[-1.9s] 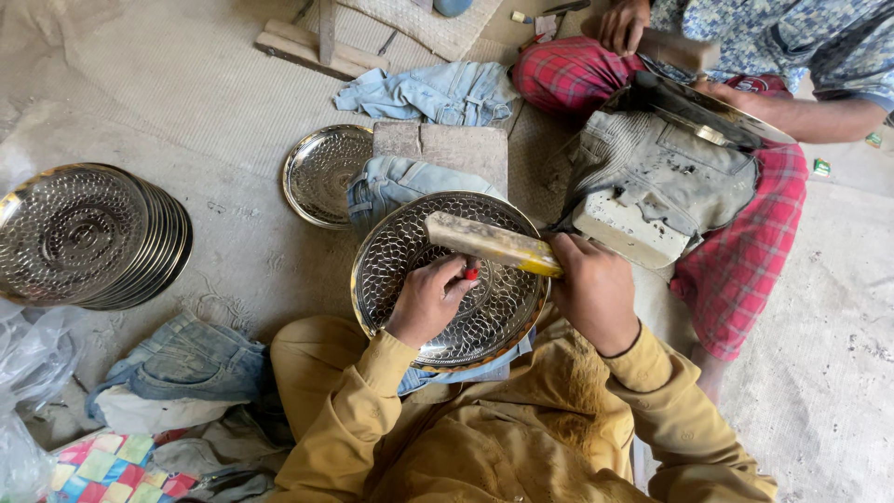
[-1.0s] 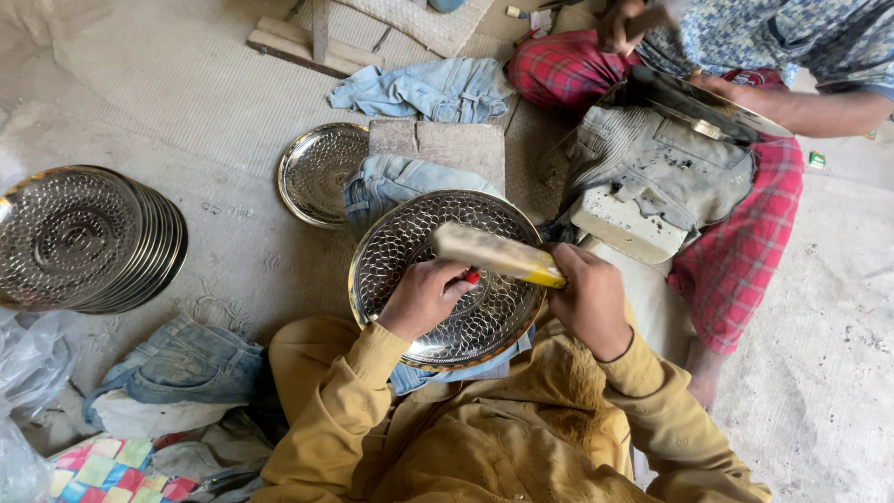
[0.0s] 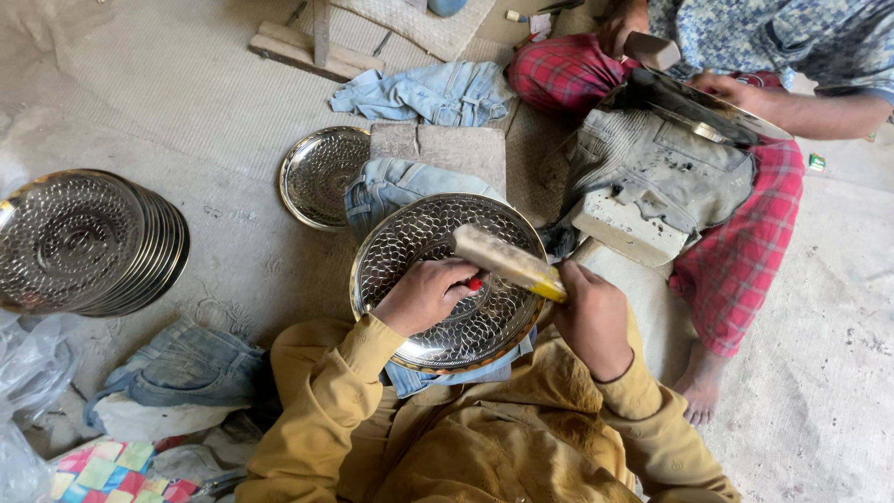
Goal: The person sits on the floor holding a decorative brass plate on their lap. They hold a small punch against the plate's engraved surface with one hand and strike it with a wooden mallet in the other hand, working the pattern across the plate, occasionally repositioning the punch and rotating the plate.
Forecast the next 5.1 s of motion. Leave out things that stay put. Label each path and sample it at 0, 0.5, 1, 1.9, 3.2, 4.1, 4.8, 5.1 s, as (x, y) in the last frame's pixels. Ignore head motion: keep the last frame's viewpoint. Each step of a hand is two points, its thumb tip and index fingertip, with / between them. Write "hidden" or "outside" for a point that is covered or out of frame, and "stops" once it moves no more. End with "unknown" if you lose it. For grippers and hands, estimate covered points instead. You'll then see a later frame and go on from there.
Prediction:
small punch with red band: (475, 282) (475, 283) (476, 286) (476, 289) (476, 288) (473, 285) (442, 270) (464, 273)
wooden mallet with yellow tape: (514, 264) (538, 266) (550, 284) (559, 294) (553, 300) (541, 293) (515, 207) (507, 236)
left hand: (472, 290)/(474, 275) (474, 291)/(478, 277) (474, 294)/(481, 275) (473, 299)/(480, 286) (470, 298)/(480, 288) (468, 296)/(479, 280) (452, 283)/(447, 261) (467, 285)/(464, 262)
right hand: (560, 299)/(561, 276) (566, 304)/(563, 284) (568, 314)/(576, 305) (565, 320)/(575, 314) (567, 327)/(577, 321) (561, 323)/(569, 316) (547, 235)/(555, 232) (543, 261)/(548, 246)

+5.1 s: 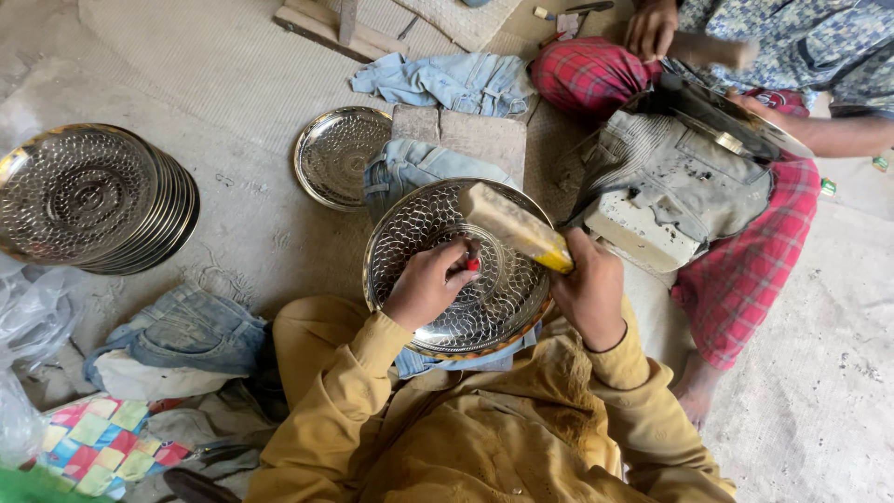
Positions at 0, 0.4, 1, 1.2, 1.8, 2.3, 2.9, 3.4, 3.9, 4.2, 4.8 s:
wooden mallet with yellow tape: (520, 229) (516, 240) (521, 244) (520, 248) (524, 252) (524, 252) (537, 253) (542, 258) (550, 264) (546, 267) (534, 267)
right hand: (553, 257)/(560, 242) (558, 270)/(560, 249) (571, 281)/(565, 252) (573, 281)/(568, 260) (571, 284)/(570, 268) (569, 291)/(569, 266) (561, 288)/(571, 276) (564, 288)/(572, 275) (566, 294)/(575, 287) (566, 296)/(574, 289) (574, 300)/(571, 276)

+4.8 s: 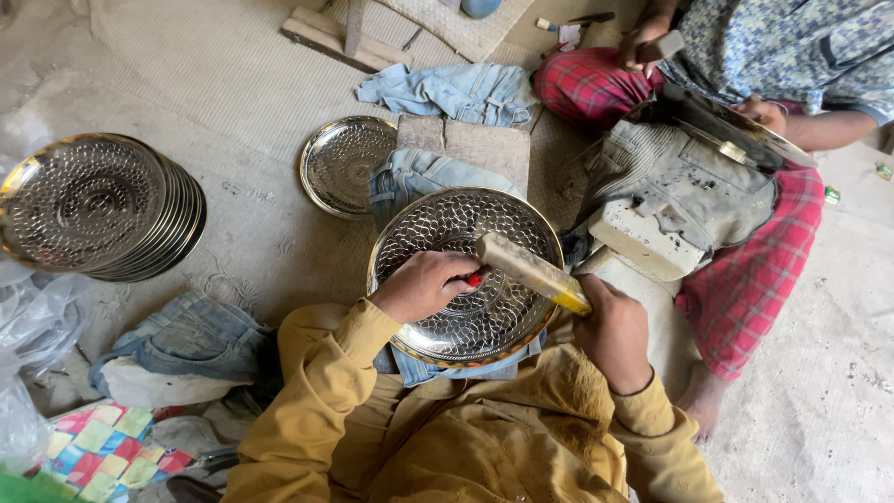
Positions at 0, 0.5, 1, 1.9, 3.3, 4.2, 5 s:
small punch with red band: (475, 278) (472, 276) (473, 277) (466, 268) (475, 238) stops
wooden mallet with yellow tape: (538, 275) (537, 272) (536, 274) (542, 278) (529, 223) (520, 218) (513, 209)
left hand: (476, 287)/(476, 276) (473, 287)/(475, 272) (472, 285)/(478, 273) (465, 274)/(473, 261) (478, 250)/(476, 223) (474, 252)/(473, 226) (473, 251)/(473, 233)
right hand: (578, 308)/(575, 284) (577, 308)/(575, 284) (576, 307)/(574, 284) (578, 317)/(578, 296) (563, 275)/(580, 245) (557, 264)/(574, 238) (552, 256)/(569, 230)

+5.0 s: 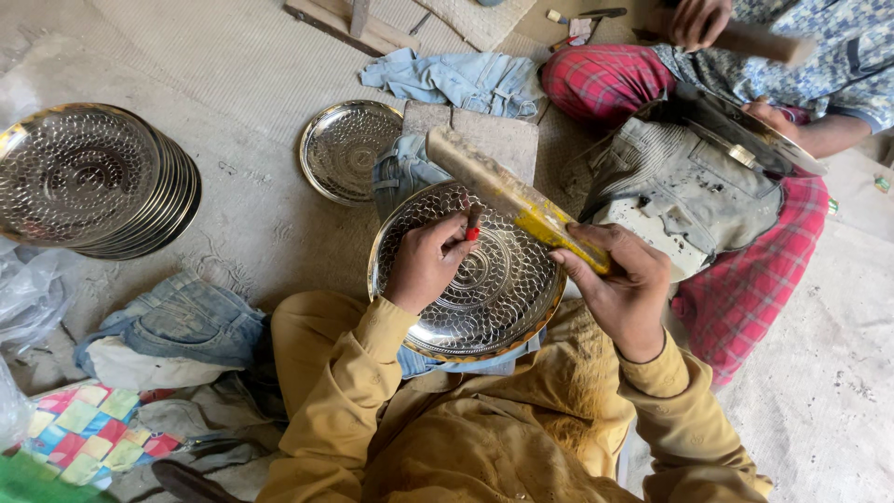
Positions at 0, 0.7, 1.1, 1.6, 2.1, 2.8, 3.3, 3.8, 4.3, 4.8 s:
small punch with red band: (472, 232) (469, 231) (467, 232) (466, 233) (465, 235) (462, 234) (461, 235) (460, 236) (401, 257) (370, 246)
wooden mallet with yellow tape: (520, 203) (516, 208) (512, 205) (503, 212) (501, 216) (492, 210) (492, 210) (494, 220) (526, 189) (584, 202)
left hand: (474, 244)/(476, 225) (472, 245)/(471, 228) (470, 246)/(471, 222) (469, 246)/(470, 226) (469, 246)/(467, 227) (466, 247)/(463, 224) (465, 247)/(461, 232) (464, 245)/(461, 230) (414, 263)/(401, 252) (373, 250)/(374, 233)
right hand: (558, 252)/(577, 226) (554, 253)/(570, 227) (549, 252)/(569, 228) (544, 255)/(555, 228) (536, 262)/(548, 234) (533, 258)/(543, 235) (535, 256)/(548, 229) (530, 259)/(541, 235) (554, 252)/(589, 212) (545, 255)/(565, 249)

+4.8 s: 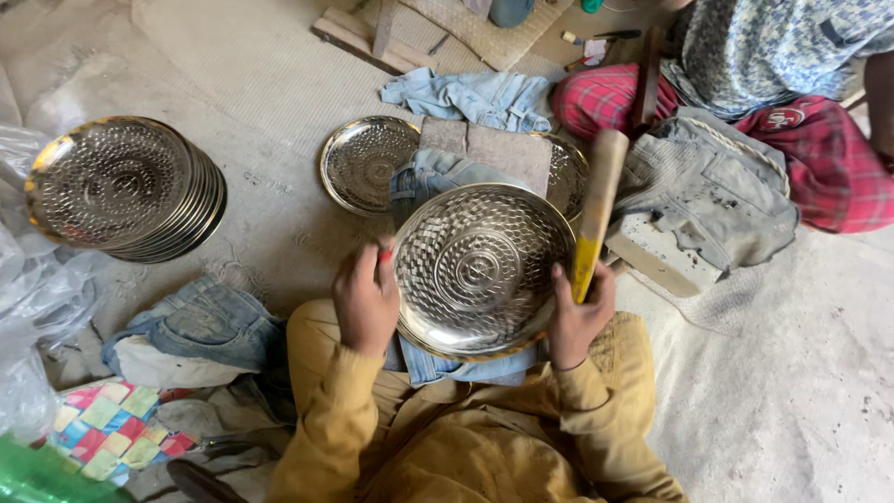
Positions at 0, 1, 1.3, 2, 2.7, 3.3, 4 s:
small punch with red band: (386, 254) (505, 246) (506, 245) (500, 241) (500, 243) (497, 244) (493, 240)
wooden mallet with yellow tape: (596, 217) (576, 243) (565, 246) (568, 234) (565, 225) (549, 232) (543, 229)
left hand: (388, 258)/(389, 242) (503, 256)/(514, 229) (504, 256)/(515, 231) (501, 255)/(505, 238) (497, 252)/(505, 228) stops
right hand: (557, 268)/(577, 263) (592, 299)/(611, 268) (583, 298)/(604, 270) (588, 289)/(608, 258) (591, 275)/(610, 247) (575, 282)/(592, 248) (569, 277)/(587, 251)

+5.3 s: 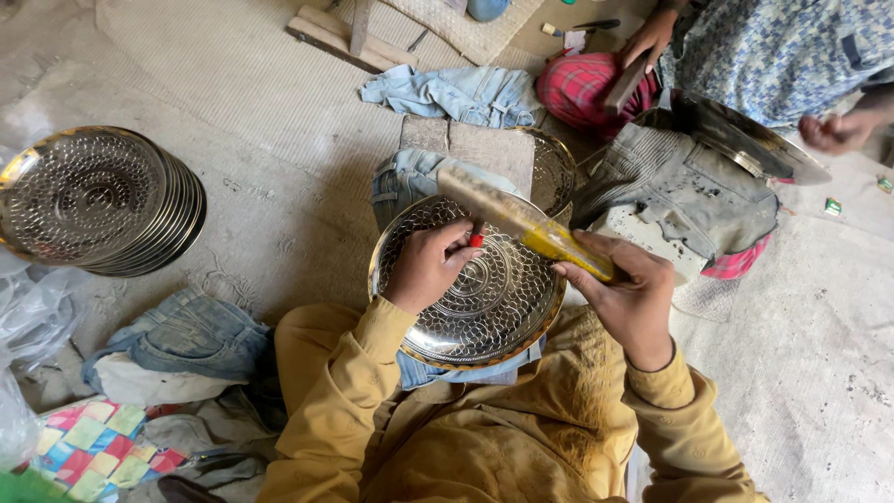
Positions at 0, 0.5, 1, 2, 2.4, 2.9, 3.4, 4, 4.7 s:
wooden mallet with yellow tape: (527, 224) (524, 224) (525, 220) (518, 221) (512, 222) (506, 212) (506, 221) (498, 217) (492, 226)
left hand: (478, 250)/(480, 226) (475, 249)/(478, 229) (475, 250)/(476, 232) (471, 252)/(470, 232) (468, 254)/(467, 236) (467, 254)/(468, 230) (467, 254)/(466, 235) (466, 253)/(463, 233) (464, 254)/(459, 242)
right hand: (558, 269)/(578, 238) (554, 271)/(574, 235) (557, 269)/(576, 239) (551, 264)/(570, 231) (548, 262)/(562, 231) (543, 258)/(561, 229) (543, 258)/(559, 228) (537, 258)/(552, 225) (531, 265)/(541, 232)

